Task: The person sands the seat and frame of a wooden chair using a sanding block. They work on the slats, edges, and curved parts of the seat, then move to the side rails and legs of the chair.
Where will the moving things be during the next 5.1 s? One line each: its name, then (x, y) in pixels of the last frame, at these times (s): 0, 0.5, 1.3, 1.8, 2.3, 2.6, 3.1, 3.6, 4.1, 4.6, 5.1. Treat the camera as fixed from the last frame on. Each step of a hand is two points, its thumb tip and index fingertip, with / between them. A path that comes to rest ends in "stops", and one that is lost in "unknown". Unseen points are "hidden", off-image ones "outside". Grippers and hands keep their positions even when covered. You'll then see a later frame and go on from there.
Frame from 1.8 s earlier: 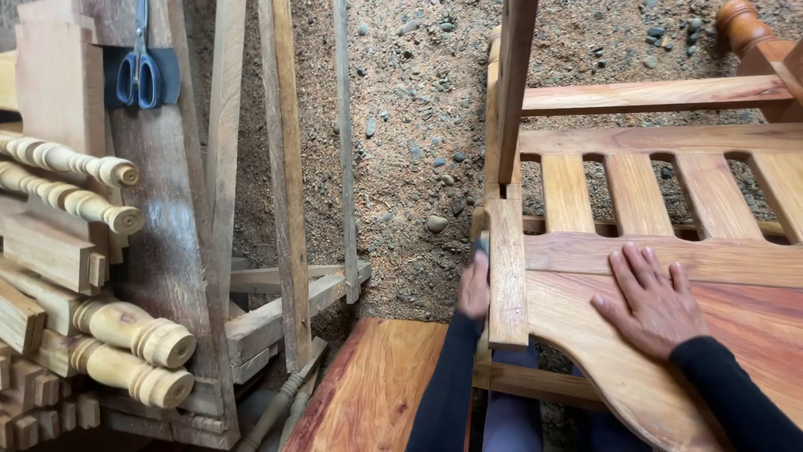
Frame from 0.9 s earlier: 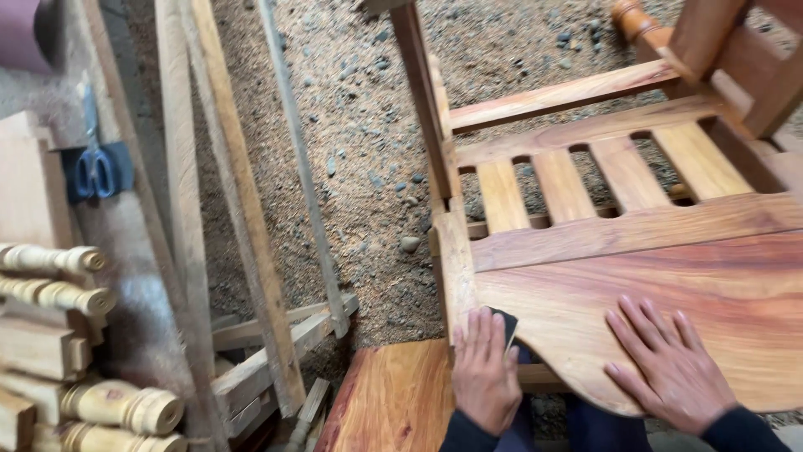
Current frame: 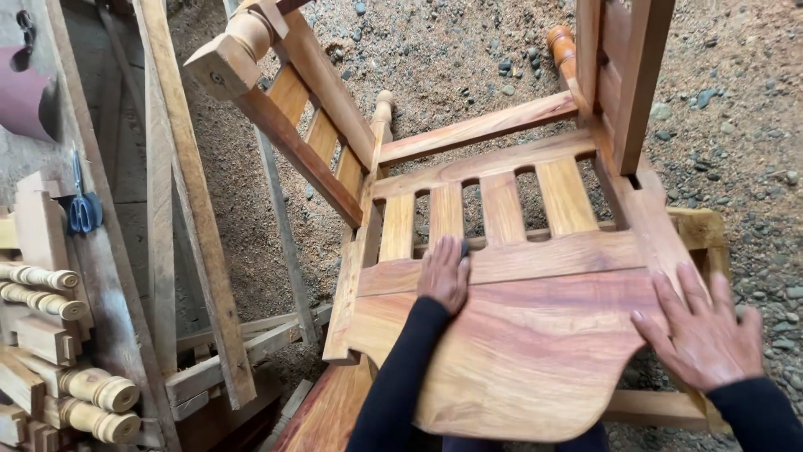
dark gray sanding block: (460, 249) (452, 213) (450, 173) (461, 156) (502, 178) (493, 183) (541, 144) (446, 170) (388, 175) (482, 156) (535, 141)
left hand: (465, 261)/(456, 238) (458, 220)/(446, 207) (460, 176)/(448, 161) (460, 156)/(455, 158) (475, 163)/(499, 165) (491, 185)/(496, 187) (549, 159)/(548, 146) (443, 184)/(444, 176) (399, 174)/(398, 172) (482, 160)/(492, 155) (537, 143)/(543, 148)
right hand: (640, 319)/(667, 273) (685, 352)/(668, 318) (691, 304)/(714, 284) (673, 299)/(662, 279) (527, 177)/(525, 187) (554, 178)/(558, 166) (629, 223)/(690, 178) (637, 227)/(671, 184) (638, 231)/(684, 191) (626, 229)/(681, 180) (621, 222)/(678, 173)

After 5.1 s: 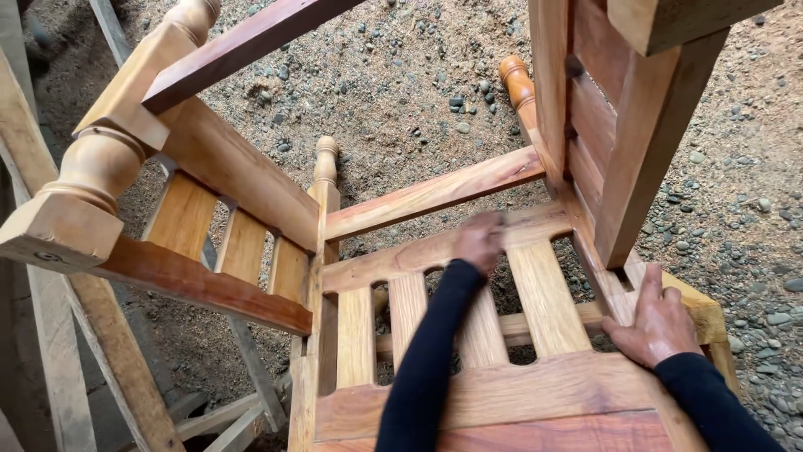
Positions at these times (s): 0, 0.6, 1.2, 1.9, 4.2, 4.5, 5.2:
dark gray sanding block: (494, 221) (476, 221) (531, 215) (486, 236) (448, 240) (469, 237) (486, 231)
left hand: (497, 225)/(504, 228) (482, 231)/(491, 221) (531, 226)/(540, 220) (489, 243)/(498, 232) (464, 250)/(453, 233) (482, 251)/(475, 230) (496, 243)/(485, 222)
right hand: (604, 323)/(659, 261) (604, 323)/(661, 262) (607, 325)/(664, 263) (610, 323)/(664, 260) (732, 419)/(739, 407) (721, 420)/(733, 408) (694, 421)/(703, 406)

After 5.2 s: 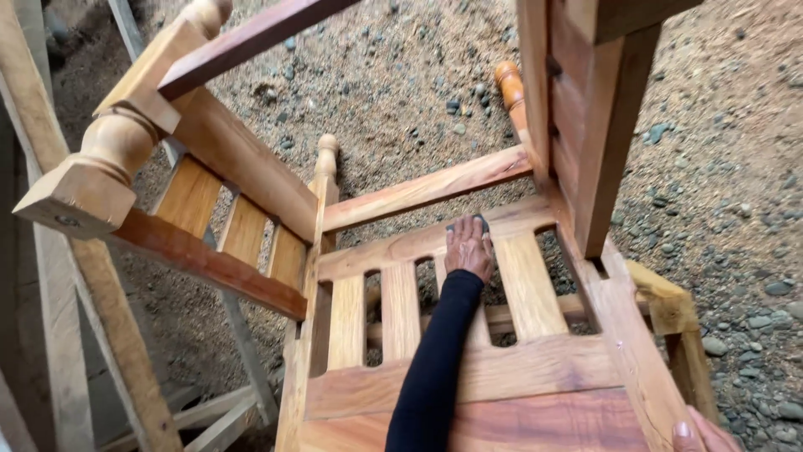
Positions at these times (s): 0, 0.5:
dark gray sanding block: (478, 225) (524, 213)
left hand: (487, 236)/(478, 217) (519, 227)/(520, 208)

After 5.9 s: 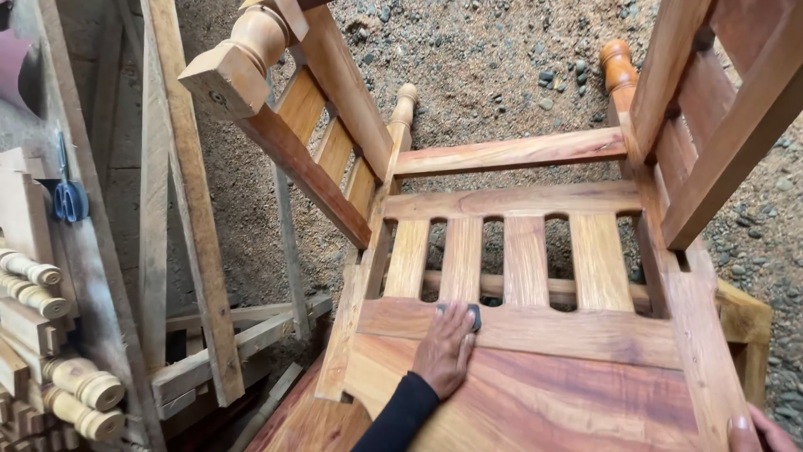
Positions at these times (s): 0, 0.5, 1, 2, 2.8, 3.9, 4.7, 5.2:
dark gray sanding block: (468, 316) (555, 325) (461, 321) (440, 320) (628, 338) (618, 270) (646, 229) (658, 236)
left hand: (472, 325)/(469, 300) (555, 343)/(562, 326) (468, 340)/(466, 323) (456, 338)/(454, 318) (649, 367)/(627, 328) (627, 282)/(622, 258) (654, 245)/(643, 242) (662, 258)/(657, 242)

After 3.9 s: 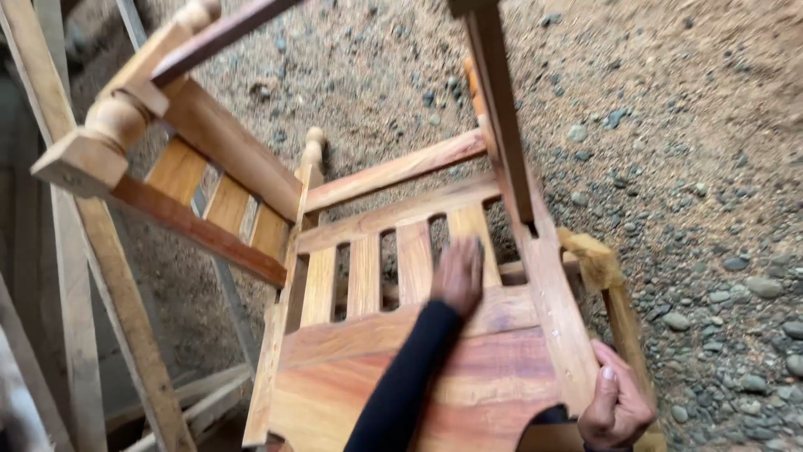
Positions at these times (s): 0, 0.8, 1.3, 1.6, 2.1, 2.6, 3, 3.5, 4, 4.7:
dark gray sanding block: (472, 246) (484, 206) (489, 209) (465, 317) (436, 345) (457, 250) (481, 245) (467, 237) (463, 222) (475, 239)
left hand: (478, 254)/(475, 235) (490, 218)/(490, 217) (493, 227)/(495, 214) (460, 325)/(472, 320) (403, 367)/(415, 335) (353, 373)/(334, 352) (355, 372)/(337, 352) (354, 379)/(340, 360) (356, 378)/(341, 358) (359, 372)/(340, 350)
right hand: (613, 366)/(604, 341) (615, 370)/(615, 349) (610, 368)/(613, 349) (557, 357)/(571, 335) (446, 353)/(444, 315) (462, 272)/(470, 245) (480, 248)/(486, 242) (474, 245)/(483, 217) (475, 233)/(478, 216) (478, 249)/(487, 228)

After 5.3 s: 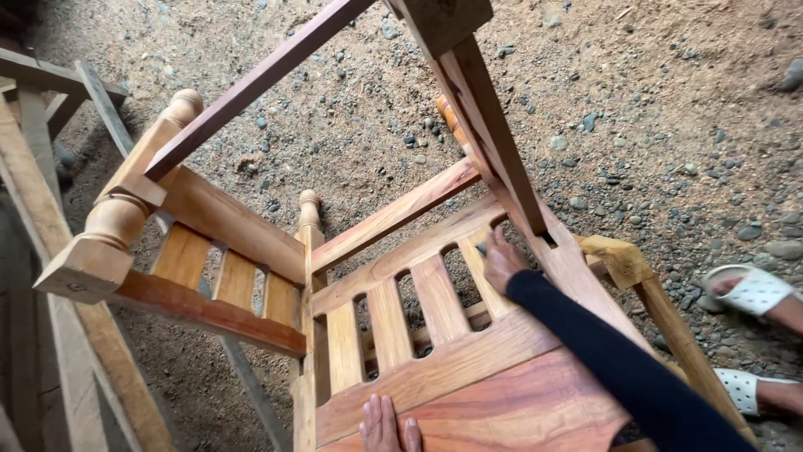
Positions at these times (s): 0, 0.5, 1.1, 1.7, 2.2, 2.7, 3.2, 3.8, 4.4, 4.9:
dark gray sanding block: (484, 247) (487, 259) (494, 280) (472, 255) (482, 303) (476, 291) (472, 272) (467, 248) stops
left hand: (408, 420)/(382, 401) (411, 421)/(386, 401) (414, 421)/(389, 397) (413, 419)/(390, 395) (415, 418)/(393, 393) (415, 414)/(395, 389) stops
right hand: (496, 259)/(494, 238) (489, 268)/(492, 236) (491, 293)/(491, 254) (471, 267)/(468, 237) (490, 317)/(478, 298) (485, 305)/(474, 286) (480, 286)/(473, 270) (472, 260)/(469, 242) (472, 268)/(469, 255) (476, 256)/(473, 245)

